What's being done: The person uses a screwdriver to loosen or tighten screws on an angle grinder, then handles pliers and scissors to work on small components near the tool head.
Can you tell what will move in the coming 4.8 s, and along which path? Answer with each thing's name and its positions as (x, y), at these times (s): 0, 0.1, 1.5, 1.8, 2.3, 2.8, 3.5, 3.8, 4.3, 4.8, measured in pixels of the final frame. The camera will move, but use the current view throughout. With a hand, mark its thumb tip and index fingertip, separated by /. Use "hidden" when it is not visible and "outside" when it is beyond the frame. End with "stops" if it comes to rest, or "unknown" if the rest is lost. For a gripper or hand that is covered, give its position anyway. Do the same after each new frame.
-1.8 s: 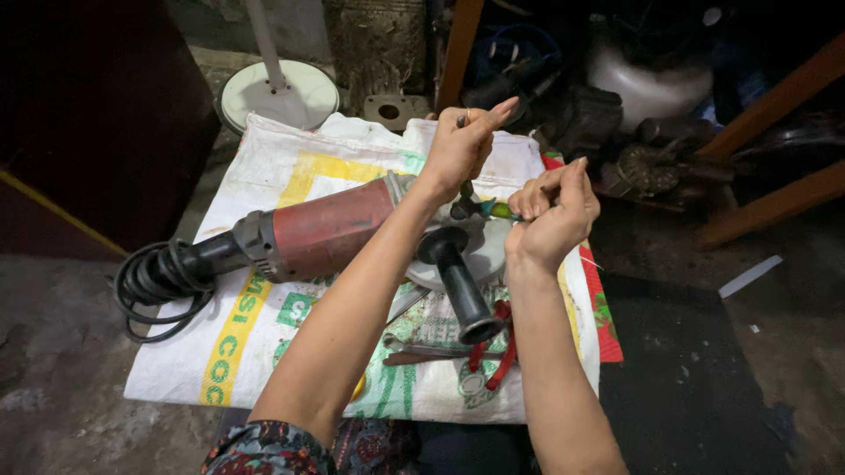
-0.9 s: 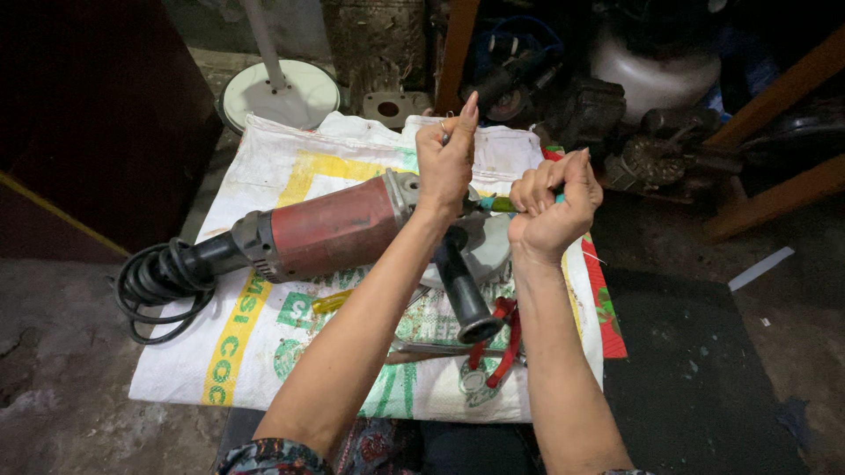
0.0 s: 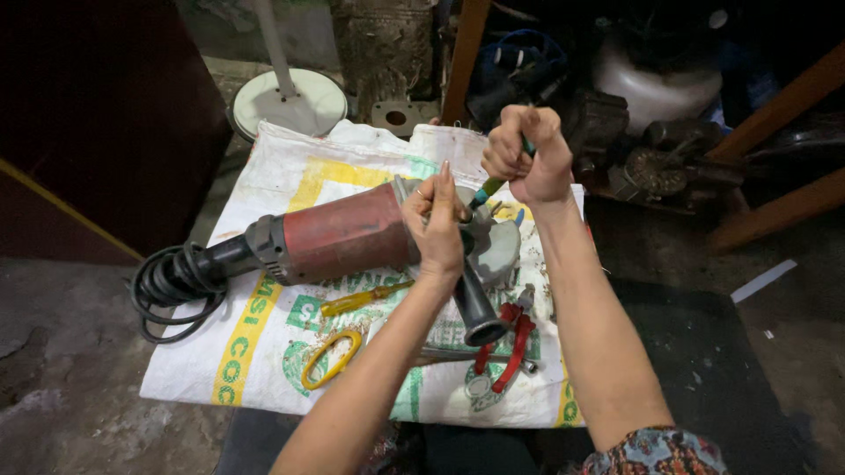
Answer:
green-handled pliers: (482, 195) (486, 199) (485, 204) (487, 197) (486, 179) (482, 193) (485, 198) stops
thin metal wrench: hidden hidden hidden (445, 143) (459, 203) (449, 184) (435, 158) (436, 162) (437, 168) (442, 177)
left hand: (447, 167)/(452, 204) (464, 156)/(454, 190) (482, 116)/(464, 158) (471, 114)/(460, 157) (467, 156)/(466, 200) (450, 130)/(452, 170) (460, 128)/(463, 167) (456, 147)/(456, 194) (456, 141)/(459, 189) (460, 142)/(463, 186)
right hand: (547, 116)/(527, 157) (575, 128)/(545, 165) (575, 146)/(548, 180) (580, 138)/(550, 174) (516, 102)/(517, 140) (556, 113)/(537, 152) (580, 129)/(552, 168) (571, 125)/(547, 168) (576, 119)/(553, 166) (587, 128)/(556, 169)

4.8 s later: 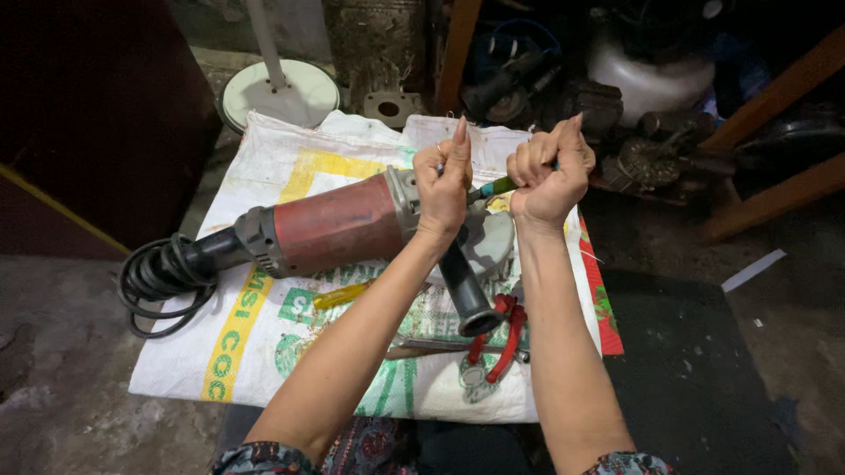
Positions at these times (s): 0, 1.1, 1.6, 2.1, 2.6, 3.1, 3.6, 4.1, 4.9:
green-handled pliers: (486, 190) (465, 181) (476, 186) (487, 195) (493, 193) (490, 192) (491, 189) (481, 186) (492, 195)
thin metal wrench: (440, 169) hidden (425, 150) (439, 144) (444, 149) hidden hidden hidden (441, 147)
left hand: (458, 133)/(461, 178) (425, 179)/(446, 216) (450, 118)/(454, 160) (466, 118)/(462, 158) (465, 119)/(474, 160) (453, 126)/(461, 172) (447, 144)/(457, 188) (462, 184)/(466, 223) (475, 120)/(466, 161)
right hand: (586, 120)/(555, 161) (467, 86)/(477, 126) (543, 95)/(530, 145) (591, 130)/(555, 172) (606, 123)/(565, 159) (589, 124)/(554, 165) (569, 110)/(548, 158) (487, 113)/(510, 137) (584, 137)/(559, 178)

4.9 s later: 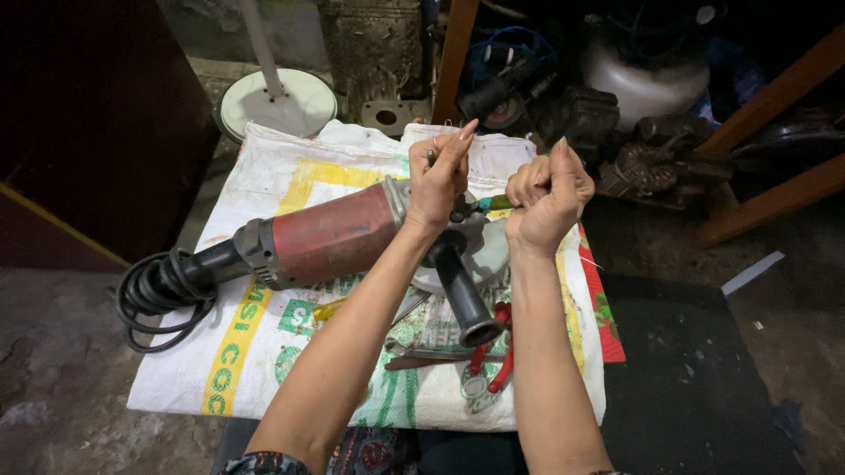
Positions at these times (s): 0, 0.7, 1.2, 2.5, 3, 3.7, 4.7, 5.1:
green-handled pliers: (483, 203) (478, 196) (457, 185) (483, 203) (485, 203) (464, 188) (481, 200) (482, 202)
left hand: (465, 130)/(457, 170) (440, 153)/(444, 195) (429, 155)/(433, 180) (459, 129)/(458, 170) (456, 128)/(452, 175) (444, 195)/(447, 229) (469, 135)/(449, 167) (468, 131)/(451, 171)
right hand: (572, 144)/(549, 186) (552, 124)/(540, 164) (454, 110)/(470, 155) (588, 140)/(554, 176) (590, 137)/(553, 180) (458, 110)/(483, 137) (594, 143)/(558, 181) (595, 145)/(557, 180)

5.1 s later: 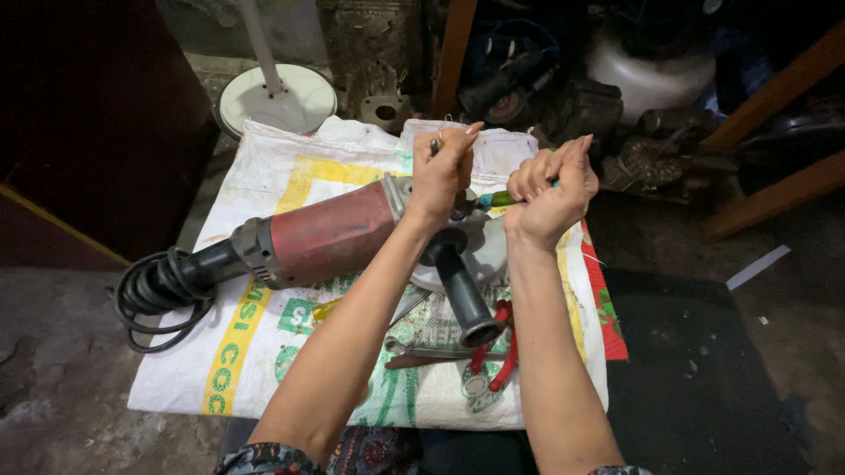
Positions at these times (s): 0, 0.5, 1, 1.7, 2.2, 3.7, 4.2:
green-handled pliers: (483, 199) (485, 200) (472, 189) (477, 192) (484, 202) (458, 192) (470, 186)
thin metal wrench: (434, 146) (433, 148) (428, 216) (415, 165) (443, 136) (423, 237) (402, 159)
left hand: (469, 127)/(452, 168) (465, 127)/(450, 167) (456, 177)/(441, 213) (451, 148)/(443, 177) (479, 134)/(469, 159) (446, 202)/(438, 228) (435, 140)/(429, 169)
right hand: (598, 140)/(559, 176) (595, 136)/(558, 173) (517, 88)/(519, 138) (553, 111)/(541, 161) (592, 152)/(556, 190) (465, 110)/(487, 139) (540, 100)/(531, 146)

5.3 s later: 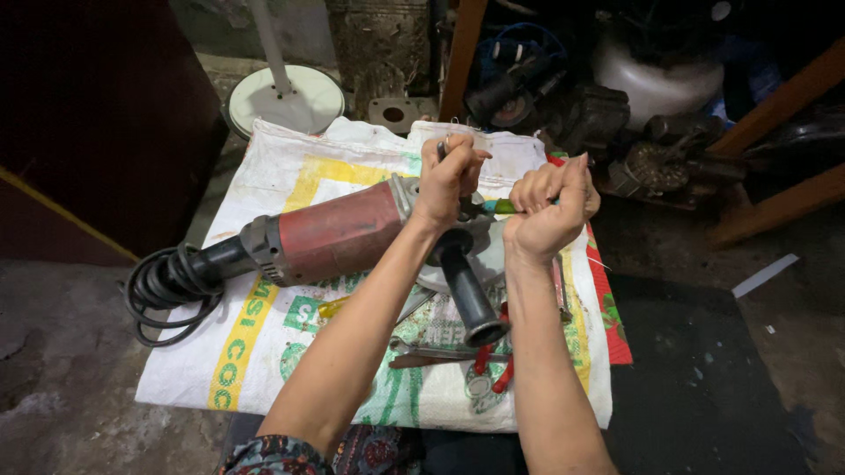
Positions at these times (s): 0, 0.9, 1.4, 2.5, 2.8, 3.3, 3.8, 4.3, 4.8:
green-handled pliers: (487, 206) (463, 193) (490, 190) (487, 203) (492, 201) (487, 195) (468, 194) (487, 202) (488, 205)
thin metal wrench: (441, 150) (430, 241) (427, 157) (432, 165) (434, 169) (431, 194) (405, 202) (435, 154) (446, 143)
left hand: (473, 146)/(454, 172) (462, 216)/(453, 234) (465, 152)/(470, 166) (465, 160)/(459, 182) (464, 158)/(452, 186) (456, 169)/(454, 196) (434, 185)/(431, 206) (467, 152)/(463, 170) (473, 143)/(478, 162)
right hand: (590, 157)/(559, 197) (428, 135)/(453, 151) (553, 119)/(561, 163) (558, 144)/(558, 188) (563, 143)/(564, 187) (538, 126)/(552, 161) (459, 155)/(488, 176) (552, 149)/(559, 192) (570, 150)/(563, 199)

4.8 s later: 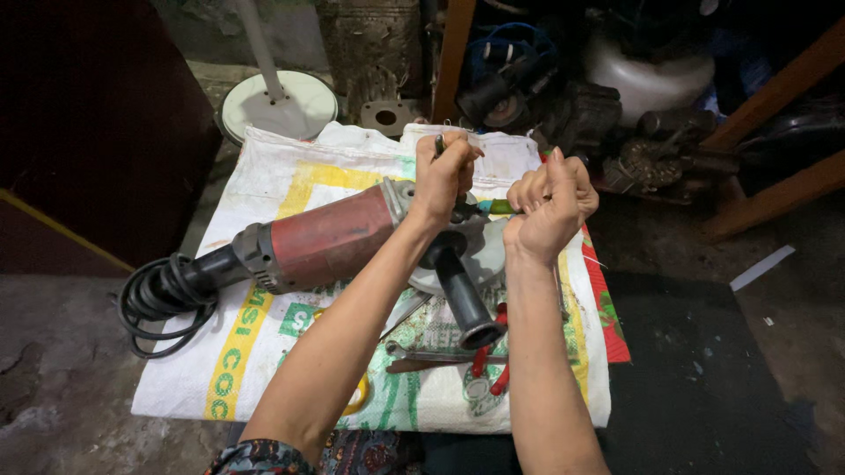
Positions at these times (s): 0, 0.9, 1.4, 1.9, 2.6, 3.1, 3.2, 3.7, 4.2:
green-handled pliers: (482, 206) (481, 204) (460, 193) (423, 207) (402, 206) stops
thin metal wrench: (438, 145) (423, 157) (425, 239) (355, 151) (391, 196) (393, 199) stops
left hand: (465, 144)/(471, 163) (451, 146)/(445, 175) (453, 215)/(443, 234) (375, 126)/(378, 170) (374, 118)/(375, 149) (365, 119)/(372, 147) (366, 120)/(372, 148) (364, 117)/(370, 145) (360, 123)/(368, 149)
right hand: (562, 151)/(556, 200) (588, 149)/(549, 193) (456, 118)/(467, 146) (495, 99)/(460, 118) (454, 215)/(458, 207) (452, 220)/(461, 204) (452, 219)/(463, 208) (455, 222)/(460, 204) (460, 220)/(459, 207)

